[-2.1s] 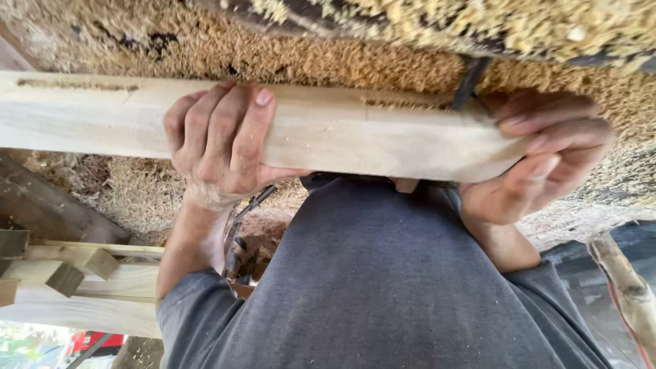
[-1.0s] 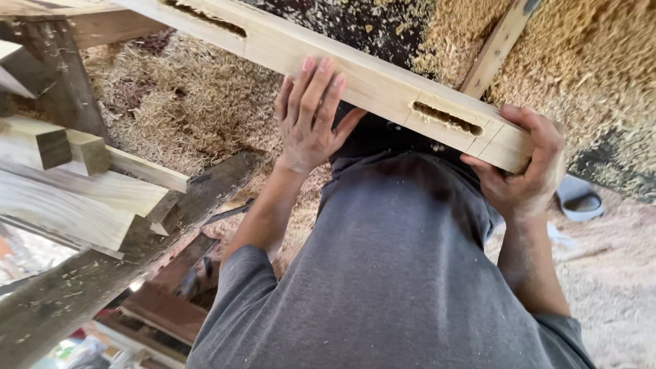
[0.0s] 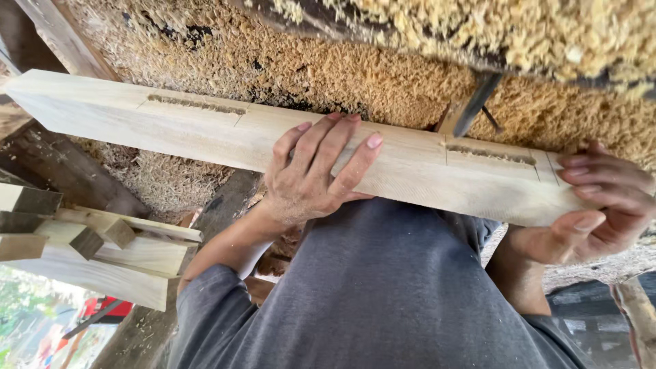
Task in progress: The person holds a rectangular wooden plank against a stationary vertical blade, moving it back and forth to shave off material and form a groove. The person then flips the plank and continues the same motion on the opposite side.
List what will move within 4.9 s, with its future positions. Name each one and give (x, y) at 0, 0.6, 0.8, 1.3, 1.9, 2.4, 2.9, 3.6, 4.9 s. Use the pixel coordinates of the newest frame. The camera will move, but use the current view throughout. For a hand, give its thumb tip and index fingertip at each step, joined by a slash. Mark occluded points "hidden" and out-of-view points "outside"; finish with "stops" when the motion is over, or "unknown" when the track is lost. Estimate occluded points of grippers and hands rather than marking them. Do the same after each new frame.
pale wooden plank with two slots: (297, 149) (313, 145) (313, 145) (310, 143) (322, 123) (258, 119) hidden hidden hidden
left hand: (376, 179)/(375, 135) (385, 190)/(379, 130) (383, 178)/(379, 130) (375, 144)/(385, 117) (400, 160)/(395, 102) (361, 152)/(360, 187) (36, 332)/outside (279, 210)/(289, 189) (160, 306)/(127, 277)
right hand: (590, 213)/(590, 189) (621, 209)/(608, 181) (619, 212)/(604, 183) outside (629, 149)/(623, 123) (441, 225)/(526, 198) outside unknown

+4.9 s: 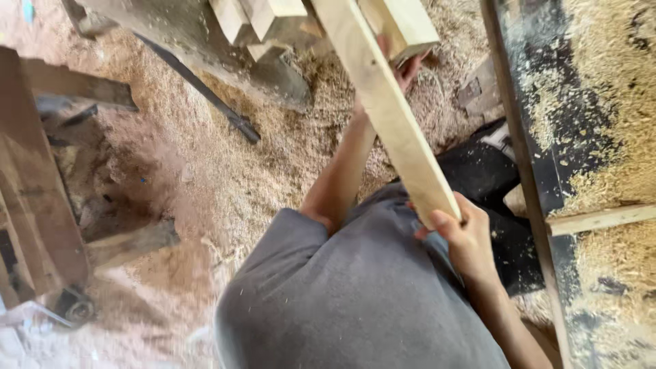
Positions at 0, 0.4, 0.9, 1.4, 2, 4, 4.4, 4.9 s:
pale wooden plank with a dark knot: (359, 62) (378, 80) (405, 111) (431, 81) (493, 77) hidden (623, 255) (583, 248)
left hand: (377, 40)/outside (395, 15)/(407, 3) (366, 61)/(409, 32) (382, 36)/(476, 23) (491, 50)/(643, 13) unknown
right hand: (438, 215)/(424, 199) (463, 247)/(446, 227) (472, 290)/(492, 252) (460, 267)/(512, 232) (482, 252)/(516, 238) (633, 280)/outside outside outside

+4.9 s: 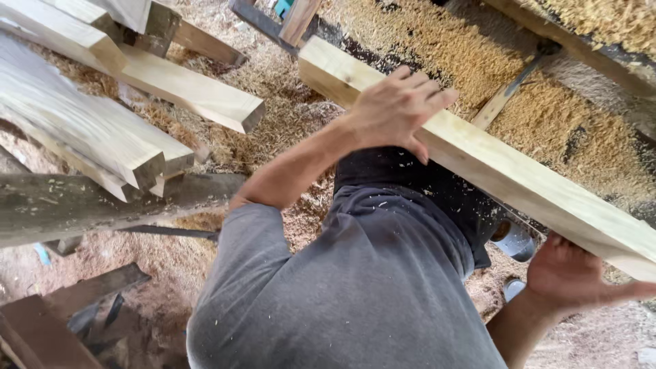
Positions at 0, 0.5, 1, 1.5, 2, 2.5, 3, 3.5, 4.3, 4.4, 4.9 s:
pale wooden plank with a dark knot: (477, 159) (453, 113) (416, 98) (418, 101) (421, 105) (423, 117) (415, 105) (381, 89) (409, 103) (411, 101) (410, 93)
left hand: (425, 165)/(451, 92) (392, 105)/(405, 38) (352, 77)/(369, 16) (339, 77)/(360, 22) (428, 135)/(448, 65) (433, 130)/(445, 77) (426, 137)/(445, 76) (398, 105)/(406, 96) (410, 81)/(404, 68) (412, 80)/(405, 68) (413, 63)/(409, 58)
right hand: (655, 293)/(624, 225) (642, 253)/(615, 212) (563, 196)/(562, 195) (588, 192)/(580, 184) (588, 180)/(569, 183) (575, 164)/(559, 166) unknown

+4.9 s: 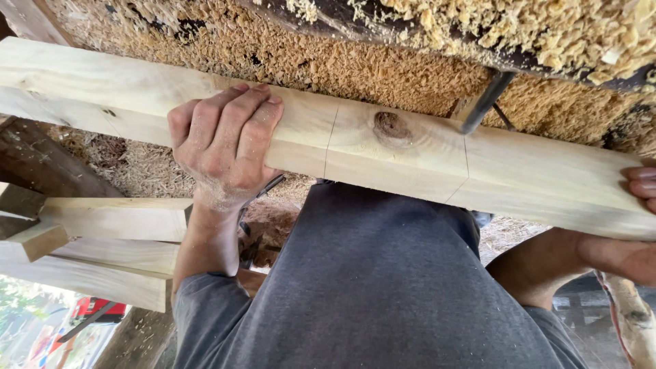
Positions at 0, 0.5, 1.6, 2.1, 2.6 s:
pale wooden plank with a dark knot: (313, 135) (318, 136) (322, 122) (328, 141) (327, 143)
left hand: (282, 116)/(273, 95) (278, 108)/(277, 96) (279, 93)/(276, 84) (297, 106)/(283, 95) (306, 137)/(288, 109)
right hand: outside/(647, 193) outside outside outside outside

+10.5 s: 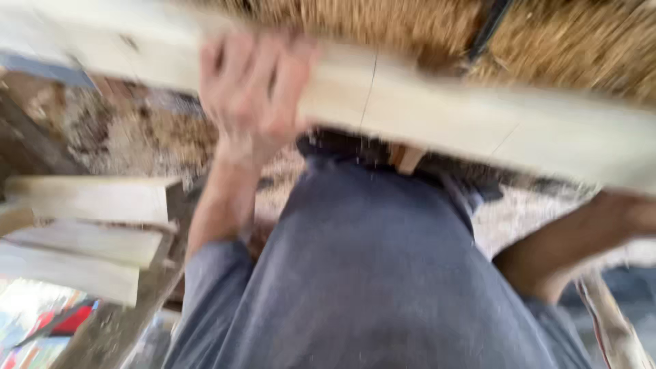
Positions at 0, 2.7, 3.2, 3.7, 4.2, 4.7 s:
pale wooden plank with a dark knot: (343, 92) (348, 104) (353, 104) (342, 103) (345, 109) (355, 95)
left hand: (334, 69)/(308, 39) (328, 92)/(323, 71) (335, 68)/(344, 52) (328, 79)/(334, 64) (322, 71)/(332, 64) (332, 75)/(339, 55)

